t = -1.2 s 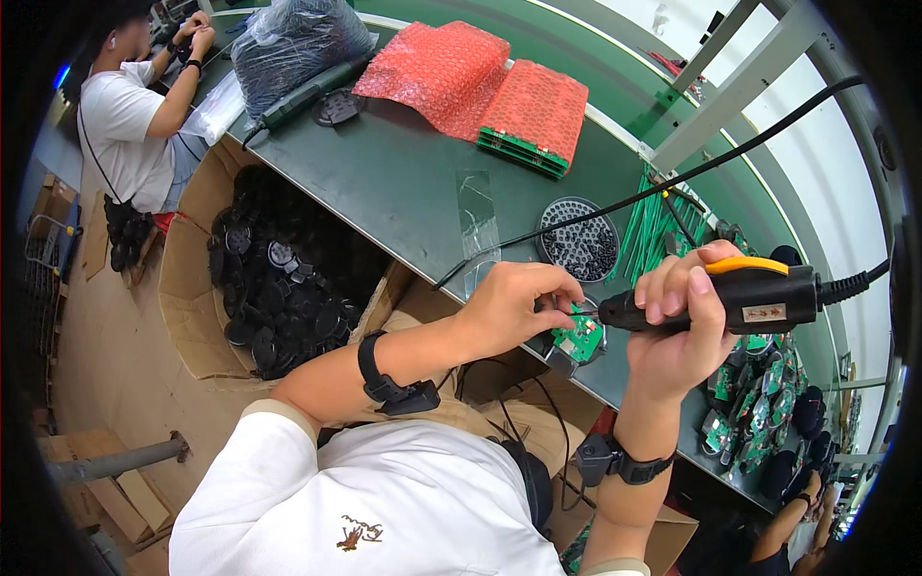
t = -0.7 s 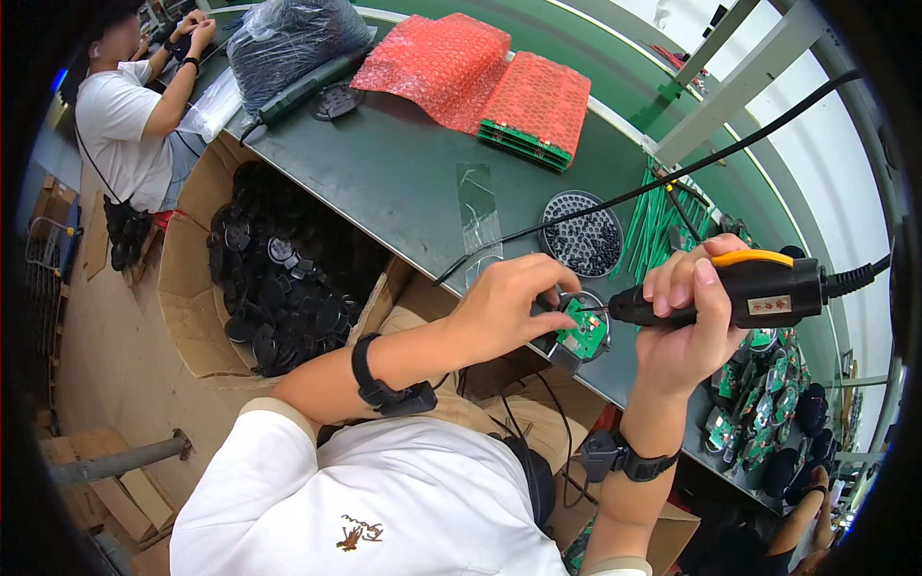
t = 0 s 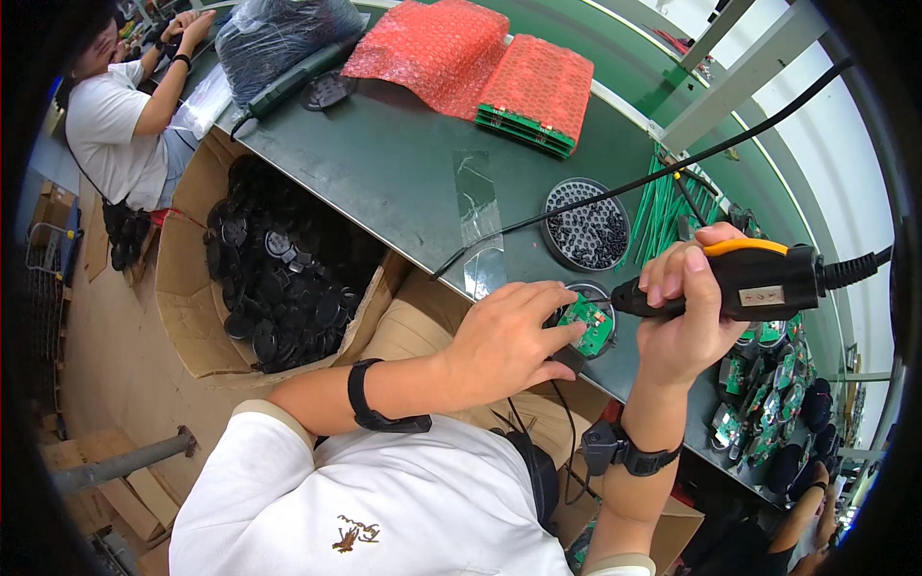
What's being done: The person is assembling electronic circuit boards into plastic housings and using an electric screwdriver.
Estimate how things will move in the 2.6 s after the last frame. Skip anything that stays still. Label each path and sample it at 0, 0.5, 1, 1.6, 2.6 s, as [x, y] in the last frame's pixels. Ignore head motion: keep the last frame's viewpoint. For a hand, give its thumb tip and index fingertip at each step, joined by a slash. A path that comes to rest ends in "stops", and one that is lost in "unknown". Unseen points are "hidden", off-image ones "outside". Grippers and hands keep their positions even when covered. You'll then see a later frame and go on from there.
black and orange electric screwdriver: [717, 285] [721, 284] [715, 286] [711, 277] [776, 151]
round black housing with green circuit board: [586, 323] [586, 322] [585, 323] [586, 322] [612, 387]
left hand: [562, 376]/[580, 328] [560, 378]/[578, 329] [561, 378]/[580, 329] [562, 377]/[580, 329] [593, 399]/[610, 362]
right hand: [694, 242]/[706, 222] [700, 244]/[711, 223] [684, 259]/[701, 231] [668, 259]/[685, 226] [610, 391]/[630, 367]

